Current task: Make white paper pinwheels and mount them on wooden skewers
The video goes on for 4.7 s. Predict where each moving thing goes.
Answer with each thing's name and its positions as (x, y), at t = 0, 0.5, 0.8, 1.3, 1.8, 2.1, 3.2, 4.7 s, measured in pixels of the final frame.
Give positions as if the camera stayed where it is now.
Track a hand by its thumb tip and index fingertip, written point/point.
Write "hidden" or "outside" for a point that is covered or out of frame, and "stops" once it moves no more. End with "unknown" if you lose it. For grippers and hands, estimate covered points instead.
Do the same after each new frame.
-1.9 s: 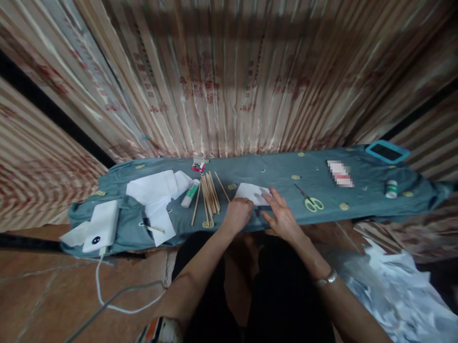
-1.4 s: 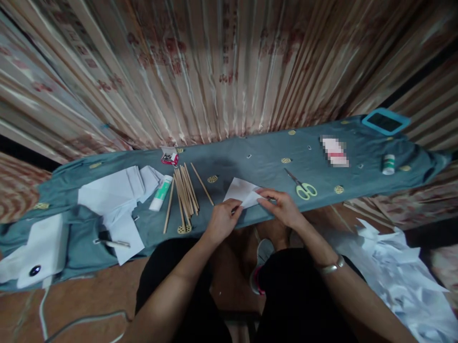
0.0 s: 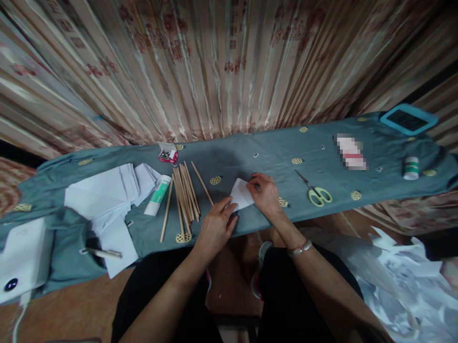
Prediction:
white square paper sheet: (240, 195) (239, 190) (238, 189) (247, 193) (246, 196) (245, 195) (260, 190) (255, 208)
left hand: (234, 217)/(237, 206) (247, 217)/(249, 202) (255, 223)/(250, 202) (253, 225)/(250, 203) (231, 249)/(233, 225) (233, 248)/(233, 224) (252, 213)/(259, 212) (240, 214)/(238, 200)
right hand: (249, 184)/(247, 185) (248, 184)/(247, 185) (249, 183)/(246, 185) (268, 189)/(274, 176) (279, 189)/(277, 179) (269, 190)/(267, 184) (268, 219)/(259, 212) (272, 206)/(272, 210)

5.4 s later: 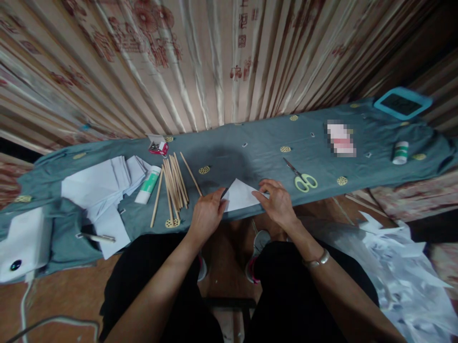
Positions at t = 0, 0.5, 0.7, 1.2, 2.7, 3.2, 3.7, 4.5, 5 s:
white square paper sheet: (239, 196) (238, 191) (239, 191) (239, 190) (235, 193) (237, 206) (239, 204) (221, 163) (222, 166)
scissors with light green handles: (300, 177) (300, 177) (300, 177) (300, 177) (300, 177) (300, 177) (298, 174) (265, 201) (256, 212)
left hand: (224, 200)/(225, 190) (245, 217)/(249, 199) (247, 223)/(249, 201) (244, 222)/(246, 201) (204, 207)/(205, 193) (226, 216)/(223, 215) (221, 195)/(224, 192) (207, 173)/(203, 172) (209, 175)/(205, 173)
right hand: (254, 189)/(258, 195) (253, 189)/(258, 195) (253, 189)/(257, 195) (251, 197)/(259, 181) (265, 200)/(264, 198) (274, 192)/(269, 188) (298, 183)/(301, 183) (265, 211)/(251, 202) (258, 226)/(244, 216)

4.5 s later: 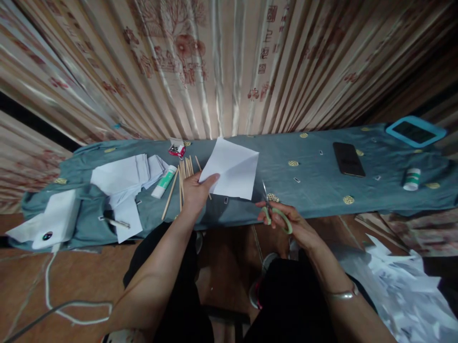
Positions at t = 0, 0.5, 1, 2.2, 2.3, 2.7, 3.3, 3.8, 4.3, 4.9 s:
white square paper sheet: (233, 169) (233, 171) (235, 172) (238, 174) (237, 174) (242, 177) (244, 178) (244, 179) (239, 174) (254, 211)
scissors with light green handles: (270, 207) (261, 216) (260, 217) (259, 214) (259, 214) (259, 213) (259, 212) (259, 212) (262, 217) (285, 195)
left hand: (219, 176)/(215, 175) (221, 177)/(217, 176) (222, 179)/(218, 176) (226, 180)/(222, 180) (226, 181)/(223, 180) (230, 184)/(226, 184) (232, 186)/(227, 185) (232, 187)/(228, 186) (229, 182)/(224, 182) (246, 208)/(244, 201)
right hand: (269, 215)/(256, 207) (261, 228)/(249, 220) (259, 229)/(250, 221) (256, 228)/(249, 219) (255, 228)/(249, 219) (254, 230)/(253, 219) (254, 228)/(256, 220) (253, 227)/(255, 220) (260, 235)/(253, 218) (274, 211)/(276, 193)

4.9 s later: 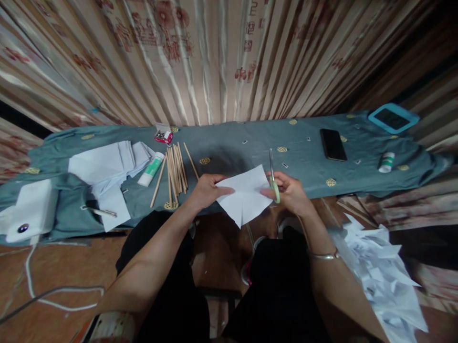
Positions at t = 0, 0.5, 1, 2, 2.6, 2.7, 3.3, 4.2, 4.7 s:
white square paper sheet: (243, 194) (248, 163) (236, 161) (231, 157) (231, 156) (231, 156) (234, 156) (238, 160) (241, 161)
scissors with light green handles: (273, 178) (273, 171) (261, 180) (244, 202) (244, 201) (244, 201) (245, 201) (246, 199) (247, 198)
left hand: (235, 192)/(233, 186) (251, 184)/(248, 177) (243, 175)/(235, 170) (238, 172)/(232, 164) (236, 172)/(231, 169) (236, 172)/(231, 166) (238, 175)/(233, 171) (240, 179)/(235, 177) (242, 182)/(237, 181)
right hand: (261, 193)/(264, 177) (255, 175)/(263, 167) (249, 186)/(253, 185) (237, 211)/(236, 213) (236, 210)/(237, 211) (236, 210)/(237, 212) (236, 209)/(237, 210) (236, 207)/(238, 207) (237, 205)/(238, 205)

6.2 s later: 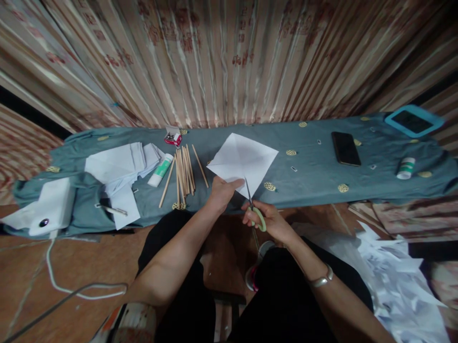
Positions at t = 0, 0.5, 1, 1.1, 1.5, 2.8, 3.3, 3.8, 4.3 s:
white square paper sheet: (242, 164) (246, 170) (251, 177) (251, 174) (245, 165) (242, 165) stops
scissors with light green handles: (252, 205) (294, 182) (288, 177) (289, 176) (278, 183) (270, 204) stops
left hand: (246, 181)/(241, 176) (240, 187)/(237, 183) (249, 188)/(243, 188) (250, 185)/(243, 184) (237, 176)/(232, 177) (233, 175)/(229, 177) stops
right hand: (244, 213)/(242, 213) (284, 185)/(279, 182) (269, 185)/(275, 179) (269, 182)/(276, 178) (270, 190)/(265, 186) (271, 220)/(259, 213) (269, 219)/(259, 212) (268, 220)/(258, 213) (265, 219)/(256, 212)

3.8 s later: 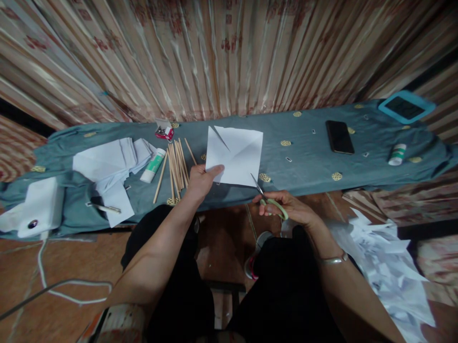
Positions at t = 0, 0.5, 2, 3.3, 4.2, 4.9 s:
white square paper sheet: (234, 155) (234, 156) (239, 162) (243, 167) (231, 157) (244, 181)
scissors with light green handles: (264, 195) (262, 195) (262, 194) (264, 195) (284, 188) (275, 171)
left hand: (226, 166)/(222, 169) (225, 167)/(222, 169) (230, 172)/(226, 174) (234, 176)/(229, 180) (223, 167)/(220, 171) (230, 177)/(229, 176)
right hand: (262, 210)/(253, 204) (259, 210)/(251, 204) (258, 210)/(255, 203) (258, 209)/(258, 207) (278, 196)/(273, 194) (260, 179)/(264, 168)

